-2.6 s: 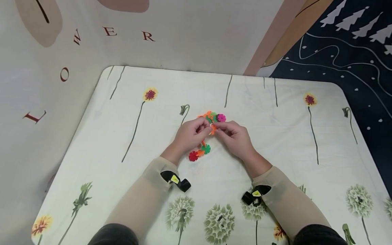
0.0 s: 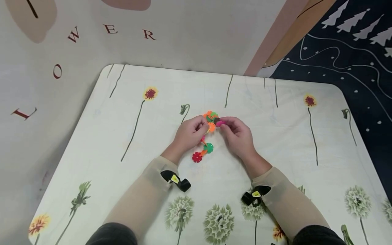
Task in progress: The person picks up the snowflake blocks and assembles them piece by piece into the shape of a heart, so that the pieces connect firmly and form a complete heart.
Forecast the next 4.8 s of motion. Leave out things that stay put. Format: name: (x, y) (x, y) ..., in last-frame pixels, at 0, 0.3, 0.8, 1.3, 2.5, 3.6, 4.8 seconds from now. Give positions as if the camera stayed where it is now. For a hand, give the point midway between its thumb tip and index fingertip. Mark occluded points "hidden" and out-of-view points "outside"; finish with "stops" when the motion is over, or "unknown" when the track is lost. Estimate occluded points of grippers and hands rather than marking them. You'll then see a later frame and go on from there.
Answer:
right hand: (216, 123) (213, 126) (214, 128) (214, 128) (213, 128) (211, 132) (211, 127)

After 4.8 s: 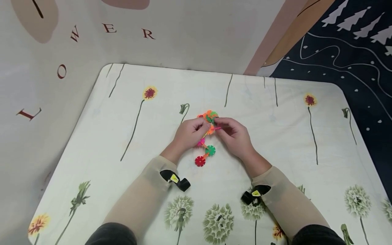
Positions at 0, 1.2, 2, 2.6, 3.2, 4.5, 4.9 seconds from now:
right hand: (211, 126) (216, 123) (219, 120) (218, 119) (216, 121) (219, 121) (214, 123)

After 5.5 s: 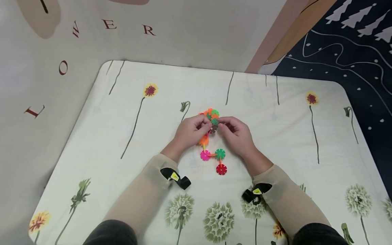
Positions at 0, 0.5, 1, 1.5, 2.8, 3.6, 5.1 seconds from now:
right hand: (212, 124) (209, 127) (209, 130) (209, 131) (215, 123) (212, 124) (216, 120)

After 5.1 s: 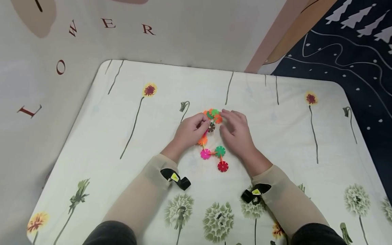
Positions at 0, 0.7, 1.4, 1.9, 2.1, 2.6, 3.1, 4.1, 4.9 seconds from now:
light green snowflake block: (215, 112) (215, 112) (215, 112) (215, 112) (215, 112) (215, 112) (215, 112) hidden (227, 115)
right hand: (215, 120) (212, 127) (219, 118) (218, 118) (218, 117) (216, 118) (216, 117) (209, 128) (225, 114)

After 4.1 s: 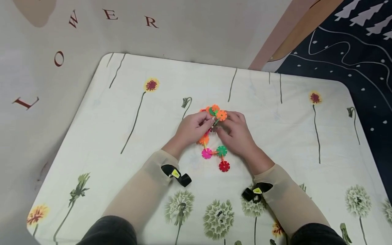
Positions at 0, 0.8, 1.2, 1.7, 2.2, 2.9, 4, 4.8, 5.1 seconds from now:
chain of linked snowflake blocks: (205, 140) (204, 140) (205, 140) (204, 140) (201, 141) (199, 140) (196, 142) (191, 147) (189, 147)
brown snowflake block: (212, 128) (214, 127) (214, 128) (214, 129) (212, 130) (210, 130) (208, 133) (203, 137) (201, 138)
dark green snowflake block: (216, 122) (219, 122) (219, 123) (219, 124) (218, 125) (215, 126) (214, 129) (208, 132) (206, 132)
orange snowflake block: (222, 116) (223, 117) (224, 118) (225, 118) (223, 120) (221, 121) (220, 125) (215, 127) (214, 129)
light green snowflake block: hidden (230, 113) (232, 114) (231, 114) (230, 116) (227, 118) (225, 121) (220, 124) (219, 126)
right hand: (211, 126) (228, 111) (227, 111) (228, 112) (226, 113) (223, 115) (220, 119) (215, 123) (215, 125)

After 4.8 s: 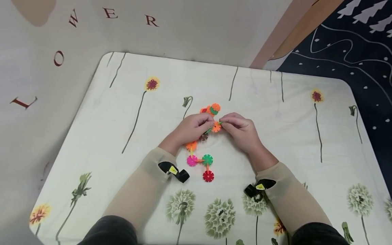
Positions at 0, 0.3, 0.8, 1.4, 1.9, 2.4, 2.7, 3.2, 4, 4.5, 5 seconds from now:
chain of linked snowflake blocks: (192, 146) (190, 146) (189, 146) (187, 146) (188, 146) (189, 146) (189, 146) (187, 146) (200, 133) (211, 111) (214, 106)
pink snowflake block: hidden hidden hidden hidden hidden hidden hidden hidden (204, 127) (219, 108) (221, 103)
brown snowflake block: (204, 137) (202, 137) (201, 137) (199, 138) (201, 136) (201, 135) (201, 136) (199, 137) (211, 123) (224, 106) (228, 102)
dark green snowflake block: (209, 131) (207, 132) (206, 132) (205, 132) (206, 131) (206, 129) (206, 129) (205, 131) (218, 119) (231, 105) (235, 102)
orange snowflake block: (216, 127) (215, 128) (214, 129) (212, 129) (213, 127) (213, 126) (214, 127) (212, 129) (224, 116) (238, 106) (242, 103)
light green snowflake block: (220, 123) (220, 125) (219, 126) (217, 127) (219, 123) (219, 122) (220, 123) (217, 126) (231, 113) (246, 105) (250, 103)
left hand: (208, 126) (207, 127) (207, 127) (207, 127) (206, 125) (206, 124) (206, 125) (206, 126) (204, 115) (211, 130) (209, 138)
right hand: (216, 123) (216, 124) (214, 126) (212, 128) (214, 123) (216, 121) (216, 121) (213, 127) (225, 112) (240, 102) (243, 101)

